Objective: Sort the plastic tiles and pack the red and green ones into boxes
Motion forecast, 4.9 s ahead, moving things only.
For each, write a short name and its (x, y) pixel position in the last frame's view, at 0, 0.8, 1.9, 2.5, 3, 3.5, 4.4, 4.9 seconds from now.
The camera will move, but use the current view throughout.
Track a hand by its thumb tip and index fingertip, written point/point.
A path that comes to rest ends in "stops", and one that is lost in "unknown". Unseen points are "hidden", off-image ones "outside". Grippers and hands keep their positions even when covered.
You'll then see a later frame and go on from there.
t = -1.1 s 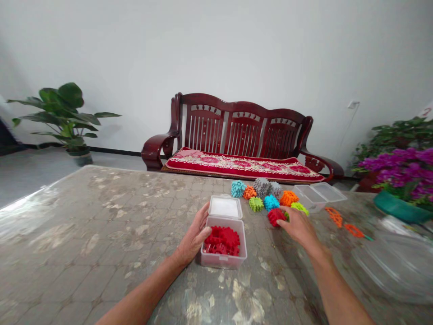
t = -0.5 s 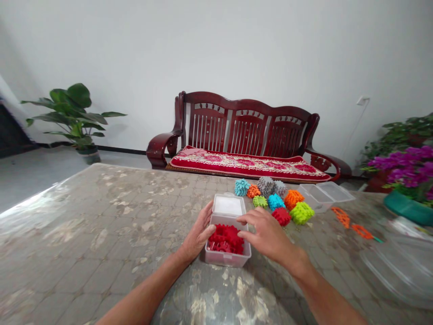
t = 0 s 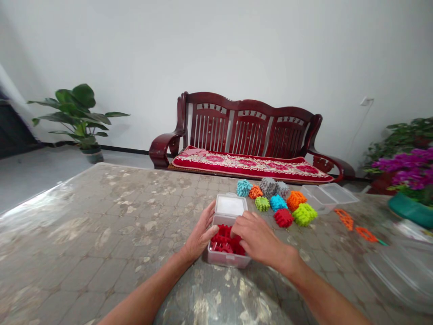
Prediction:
red plastic tile: hidden (283, 215) (220, 242) stops
red plastic tile: hidden hidden hidden (283, 216) (283, 215) (238, 244) stops
right hand: (241, 239)/(235, 240) (283, 218)/(286, 216) (245, 225)/(238, 221) (286, 222)/(289, 216) (284, 218)/(285, 210) (247, 250)/(238, 235) (282, 213)/(276, 207) (283, 219)/(285, 215)

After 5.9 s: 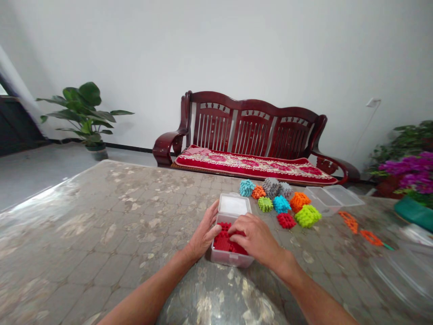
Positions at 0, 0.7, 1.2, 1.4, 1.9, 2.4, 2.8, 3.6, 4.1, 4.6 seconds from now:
red plastic tile: hidden (285, 218) (279, 215) (251, 224) (241, 234) (239, 235) hidden hidden hidden hidden
red plastic tile: hidden hidden hidden hidden hidden hidden hidden (285, 220) (236, 236) (232, 239)
right hand: (232, 236)/(228, 237) (283, 216)/(285, 211) (277, 220)/(276, 210) (256, 233)/(249, 220) (245, 239)/(238, 234) (240, 235)/(237, 239) (278, 216)/(273, 210) (286, 222)/(288, 218) (243, 243)/(234, 230) (233, 244)/(225, 240)

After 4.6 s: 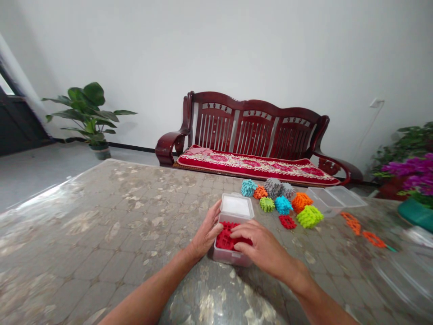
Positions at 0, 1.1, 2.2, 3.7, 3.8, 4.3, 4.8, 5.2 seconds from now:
red plastic tile: (288, 220) (286, 219) (228, 237) hidden hidden hidden hidden hidden
red plastic tile: hidden hidden (287, 221) hidden (259, 229) (251, 233) (244, 237) (242, 237)
right hand: (235, 243)/(227, 239) (285, 223)/(288, 218) (231, 232)/(226, 233) unknown

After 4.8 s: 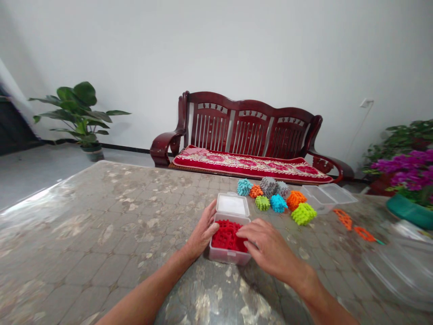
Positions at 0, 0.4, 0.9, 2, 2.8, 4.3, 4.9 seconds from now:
clear hinged box of red tiles: (231, 237) (231, 237) (230, 238) (232, 239) (233, 232) (223, 189) (228, 186)
left hand: (217, 222)/(217, 201) (218, 222)/(217, 200) (220, 222)/(218, 200) (226, 232)/(221, 197) (218, 256)/(219, 202) (208, 197)/(209, 191) (210, 203)/(200, 188)
right hand: (245, 243)/(234, 239) (244, 240)/(230, 237) (227, 229)/(221, 231) (239, 233)/(239, 237) (236, 252)/(240, 217) (232, 241)/(225, 231) (245, 235)/(235, 230)

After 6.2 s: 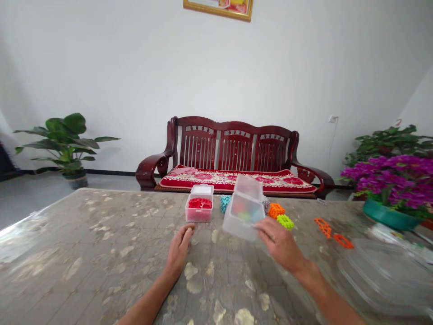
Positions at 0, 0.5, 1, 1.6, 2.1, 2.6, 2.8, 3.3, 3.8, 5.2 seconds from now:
empty clear hinged box: (244, 211) (206, 249) (213, 248) (307, 206) (306, 214) stops
clear food container base: (387, 275) (387, 275) (387, 275) (387, 275) (387, 275) (399, 283) (396, 278) (216, 282) (219, 265) (227, 250)
clear food container lid: (390, 265) (390, 265) (390, 265) (390, 265) (390, 265) (402, 270) (398, 258) (218, 272) (220, 253) (230, 239)
right hand: (260, 230)/(253, 229) (225, 269)/(217, 269) (228, 275)/(222, 278) (298, 211)/(299, 207) (328, 236)/(323, 220) (384, 269)/(380, 258) (377, 271)/(369, 252) (242, 285)/(232, 291) (242, 244)/(235, 233) (230, 255)/(223, 251)

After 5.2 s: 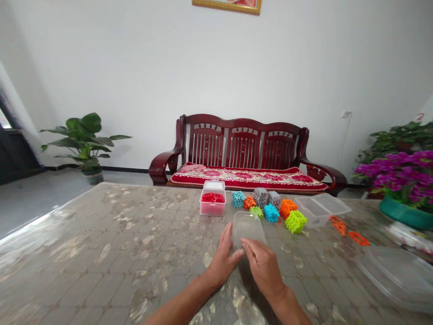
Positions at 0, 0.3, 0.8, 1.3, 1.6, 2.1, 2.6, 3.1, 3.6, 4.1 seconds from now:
clear food container base: (248, 239) (250, 238) (245, 238) (243, 242) (243, 242) (240, 247) (238, 253) (233, 252) stops
clear food container lid: (248, 229) (251, 229) (246, 228) (245, 229) (245, 228) (241, 228) (256, 225) (286, 266) (305, 271) (320, 270)
left hand: (242, 248)/(231, 223) (237, 239)/(233, 228) (240, 242)/(231, 223) (238, 245)/(231, 222) (237, 246)/(230, 222) (227, 239)/(225, 219) (224, 232)/(226, 219) unknown
right hand: (246, 245)/(239, 242) (243, 250)/(238, 244) (246, 245)/(242, 250) (244, 244)/(242, 248) (243, 245)/(240, 249) (250, 237)/(247, 239) (273, 229)/(270, 227) (300, 241)/(298, 237) (295, 273)/(288, 254) (301, 235)/(295, 226)

